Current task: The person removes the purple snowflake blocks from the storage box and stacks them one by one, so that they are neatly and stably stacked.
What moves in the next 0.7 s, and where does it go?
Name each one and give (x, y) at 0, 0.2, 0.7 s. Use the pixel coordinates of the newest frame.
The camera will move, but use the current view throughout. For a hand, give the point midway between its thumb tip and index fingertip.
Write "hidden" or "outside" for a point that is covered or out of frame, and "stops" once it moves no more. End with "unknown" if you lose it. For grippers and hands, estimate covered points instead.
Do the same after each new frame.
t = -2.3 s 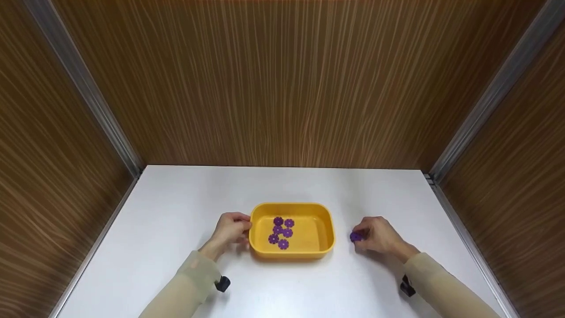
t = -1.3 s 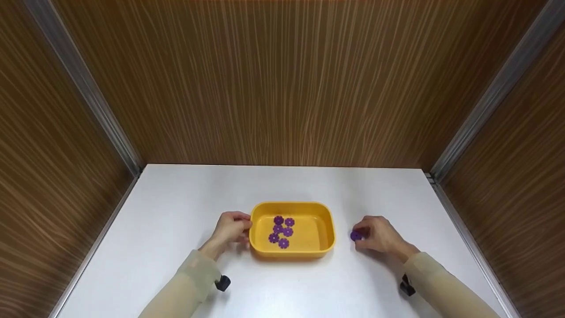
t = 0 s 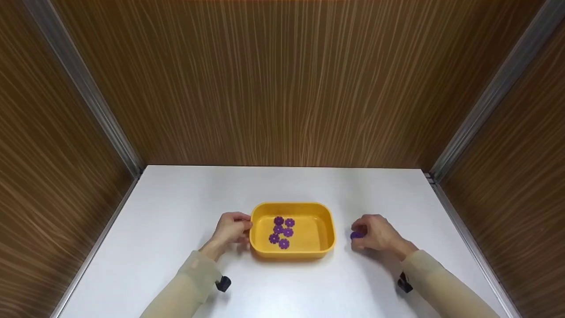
right hand: (356, 233) (353, 224) (331, 215)

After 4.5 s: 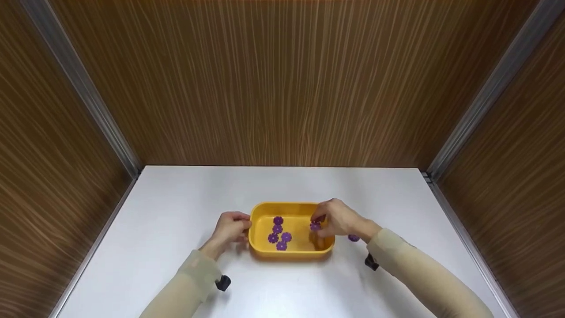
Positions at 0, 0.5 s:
purple snowflake block: (315, 226) (330, 226)
right hand: (317, 226) (332, 225)

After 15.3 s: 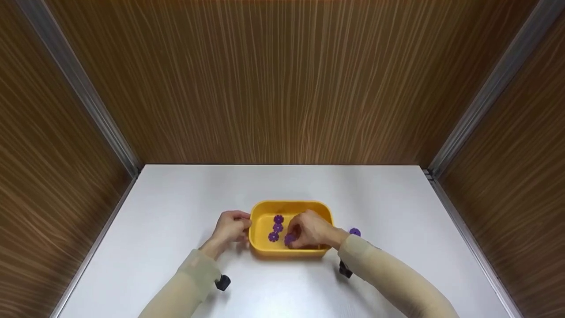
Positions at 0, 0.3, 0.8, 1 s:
purple snowflake block: (290, 239) (297, 235) (311, 227) (317, 224)
right hand: (294, 238) (301, 235) (316, 228) (323, 224)

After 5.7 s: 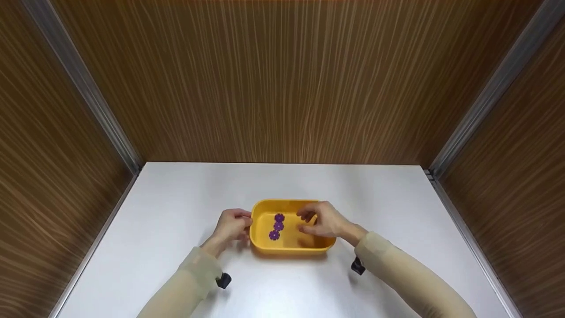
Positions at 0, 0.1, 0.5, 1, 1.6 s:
right hand: (303, 221) (299, 223) (287, 230) (278, 234) (279, 241)

